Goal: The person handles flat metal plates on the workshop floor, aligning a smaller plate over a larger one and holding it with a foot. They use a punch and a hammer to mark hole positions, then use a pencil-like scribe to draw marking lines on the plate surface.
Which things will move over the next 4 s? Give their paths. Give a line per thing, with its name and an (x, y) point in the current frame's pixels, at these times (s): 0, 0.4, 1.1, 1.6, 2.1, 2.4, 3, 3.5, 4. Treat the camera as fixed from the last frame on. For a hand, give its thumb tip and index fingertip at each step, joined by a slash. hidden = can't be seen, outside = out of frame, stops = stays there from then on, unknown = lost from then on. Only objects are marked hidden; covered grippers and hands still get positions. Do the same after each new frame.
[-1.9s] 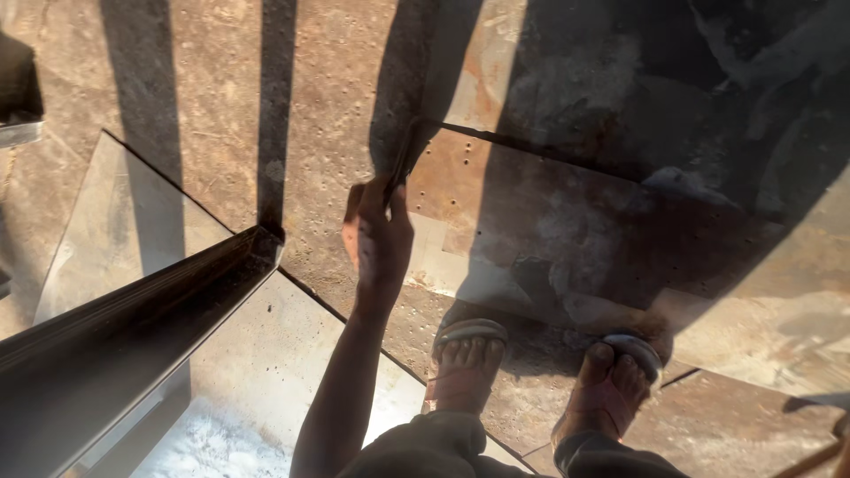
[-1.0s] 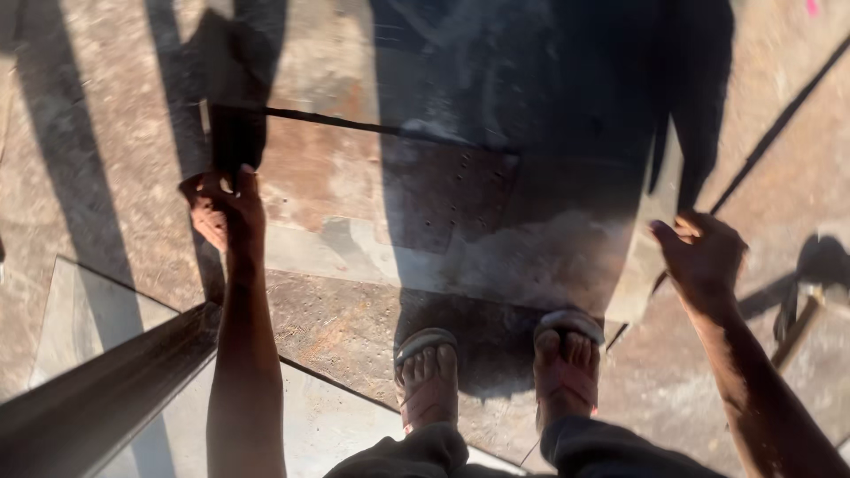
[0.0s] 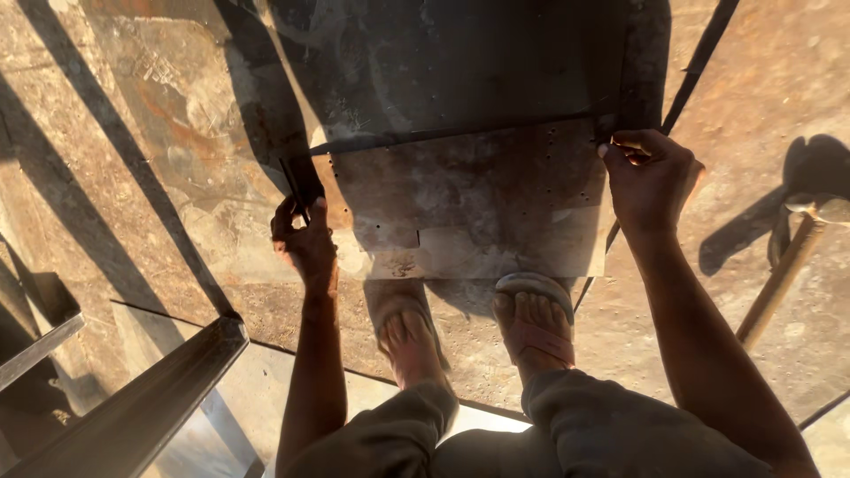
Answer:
notched rusty metal plate with holes: (465, 194) (452, 195) (437, 191) (454, 192) (458, 192) (446, 187) (446, 187) (454, 187) (464, 189)
thin pencil-like scribe: (295, 190) (267, 182) (279, 169) (281, 167) (276, 160) stops
left hand: (319, 196)/(299, 193) (306, 195)/(297, 196) (296, 194)/(287, 190) (298, 191)/(293, 192) (311, 184)/(291, 196) stops
right hand: (605, 146)/(616, 137) (598, 150)/(606, 143) (599, 147)/(608, 143) (625, 158)/(637, 151) (619, 162)/(632, 153) (597, 154)/(606, 148) (601, 155)/(604, 153) (606, 154)/(616, 146) (627, 156)/(644, 145)

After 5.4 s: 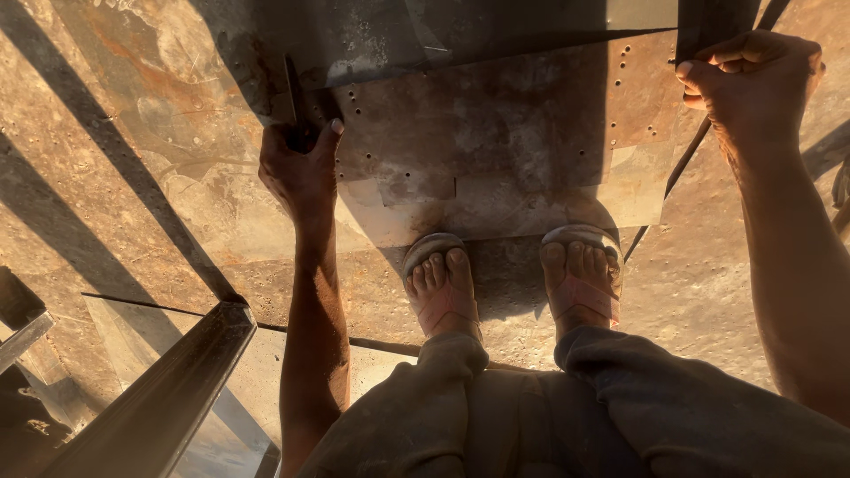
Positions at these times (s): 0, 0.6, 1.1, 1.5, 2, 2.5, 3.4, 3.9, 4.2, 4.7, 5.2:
notched rusty metal plate with holes: (505, 119) (500, 118) (492, 120) (513, 120) (445, 94) (484, 130) (476, 148) (488, 143) stops
thin pencil-like scribe: (294, 93) (294, 91) (310, 82) (328, 73) (362, 54) (437, 213) (286, 175) (302, 170) (298, 166) stops
left hand: (341, 125)/(308, 143) (343, 123)/(304, 131) (369, 115)/(336, 92) (502, 136)/(488, 60) (378, 97)/(380, 120) (449, 217)/(448, 220) (323, 190)/(311, 187) (325, 190)/(315, 187) (326, 190)/(316, 188) stops
right hand: (686, 62)/(699, 58) (691, 62)/(702, 62) (691, 64)/(704, 60) (680, 70)/(694, 61) (745, 72)/(742, 64) (687, 91)/(696, 74) (648, 154)/(663, 159) (665, 135)/(674, 126) (667, 130)/(675, 124) (666, 123)/(676, 110) (666, 119)/(675, 109)

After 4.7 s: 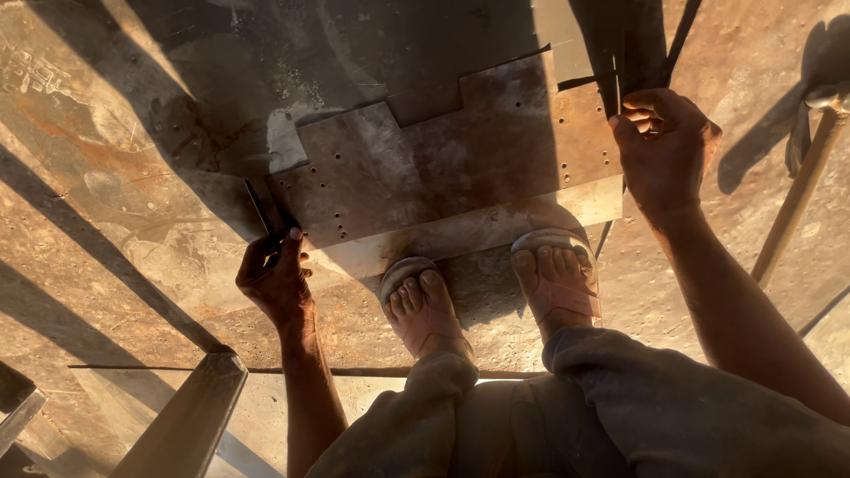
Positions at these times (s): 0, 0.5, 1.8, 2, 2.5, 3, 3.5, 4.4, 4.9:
right hand: (615, 120)/(623, 106) (615, 115)/(622, 105) (616, 169)/(621, 172) (617, 169)/(621, 172) (620, 171)/(624, 172) (631, 169)/(632, 170) (630, 168)/(633, 170) (620, 165)/(624, 169) (620, 173)/(620, 172)

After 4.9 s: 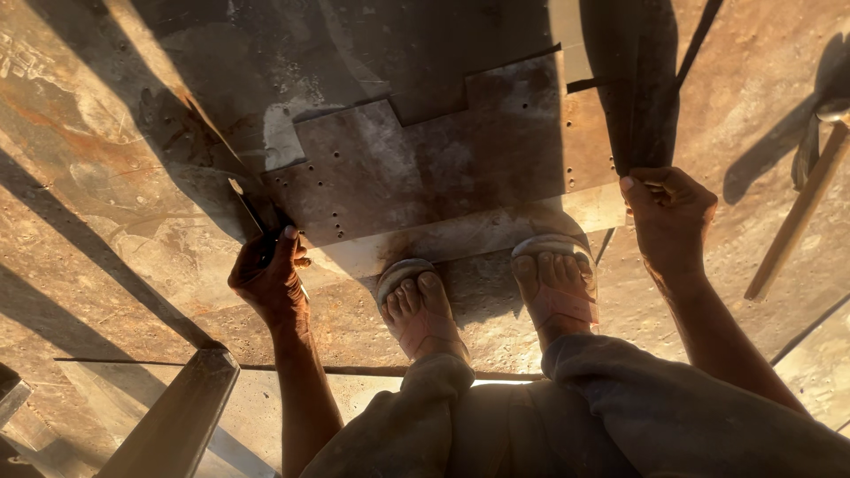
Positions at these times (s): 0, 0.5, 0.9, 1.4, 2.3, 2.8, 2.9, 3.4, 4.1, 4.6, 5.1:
notched rusty metal plate with holes: (442, 165) (442, 164) (444, 162) (456, 154) (463, 153) (463, 153) (463, 153) (464, 152) (459, 162) (455, 162) (450, 156)
thin pencil-like scribe: (247, 208) (247, 208) (247, 206) (259, 199) (263, 201) (263, 199) (264, 198) (263, 198) (342, 170) (354, 175) (368, 164)
left hand: (290, 228)/(281, 229) (291, 229)/(282, 229) (291, 229)/(283, 228) (295, 225)/(287, 225) (296, 226)/(291, 226) (296, 225)/(291, 224) (296, 225)/(291, 224) (294, 225)/(285, 226) (375, 218)/(321, 170) (378, 220)/(324, 168) (387, 213)/(331, 160)
right hand: (626, 179)/(626, 178) (624, 183)/(628, 179) (624, 180)/(630, 177) (631, 178)/(636, 177) (637, 177)/(640, 176) (637, 177)/(641, 176) (638, 177)/(641, 176) (637, 177)/(640, 176) (551, 195)/(561, 137) (521, 188)/(509, 118) (525, 186)/(513, 115)

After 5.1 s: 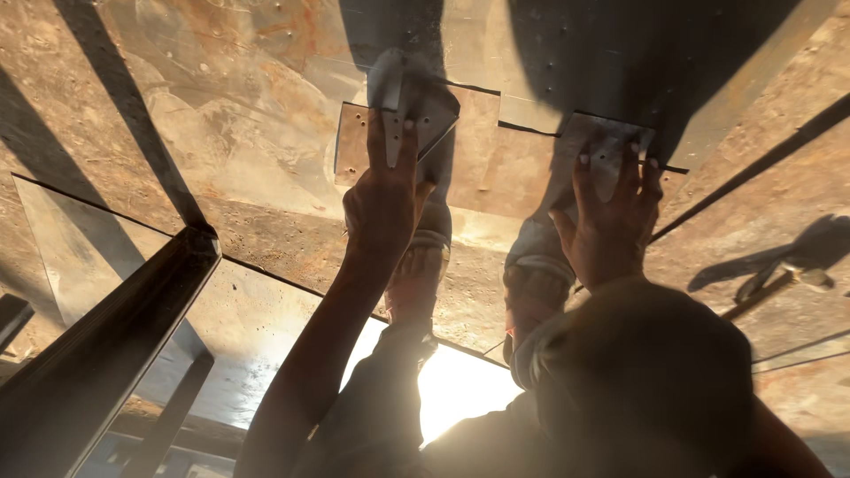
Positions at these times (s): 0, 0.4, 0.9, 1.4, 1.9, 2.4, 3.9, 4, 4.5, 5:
thin pencil-like scribe: (437, 139) (429, 161) (427, 236) (411, 253) (457, 221) (629, 275) (702, 320) (750, 354) (750, 354) hidden
short steel punch: (757, 281) (757, 281) (757, 281) (757, 281) (757, 281) (757, 281) (727, 291) (731, 297) (559, 291) (501, 136)
left hand: (430, 187)/(409, 121) (424, 182)/(400, 118) (419, 182)/(404, 116) (419, 177)/(397, 111) (415, 185)/(393, 115) (416, 170)/(402, 155) (442, 165)/(434, 151) (458, 169)/(456, 158) (520, 269)/(550, 256) (493, 137)/(494, 121)
right hand: (552, 217)/(578, 160) (548, 213)/(572, 158) (544, 213)/(565, 161) (544, 205)/(566, 154) (546, 206)/(561, 159) (576, 273)/(597, 269) (710, 280)/(732, 286) (703, 287)/(709, 287) (550, 287)/(561, 269) (730, 287)/(731, 285)

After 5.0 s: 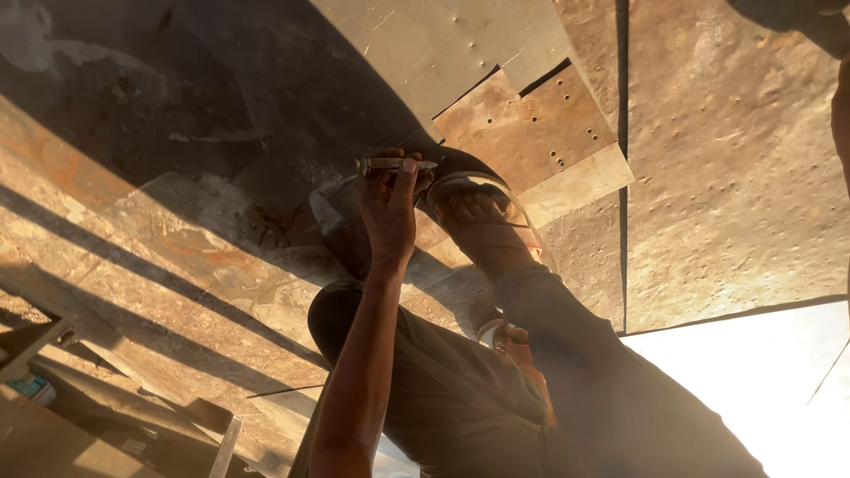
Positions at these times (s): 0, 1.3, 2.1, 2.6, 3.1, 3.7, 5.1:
thin pencil-like scribe: hidden hidden (413, 181) (412, 181) (497, 161) (644, 189) hidden
short steel punch: (396, 165) (399, 160) (395, 216) (404, 211) (489, 172) (449, 187) (473, 137)
left hand: (410, 164)/(405, 154) (419, 162)/(411, 158) (420, 210)/(406, 213) (425, 215)/(415, 216) (512, 182)/(511, 186) (475, 200)/(471, 190) (491, 139)/(484, 119)
right hand: (808, 48)/(810, 43) (462, 227)/(447, 203) (457, 229)/(448, 211) (448, 226)/(440, 207) (549, 240)/(556, 214) (587, 198)/(583, 199) unknown

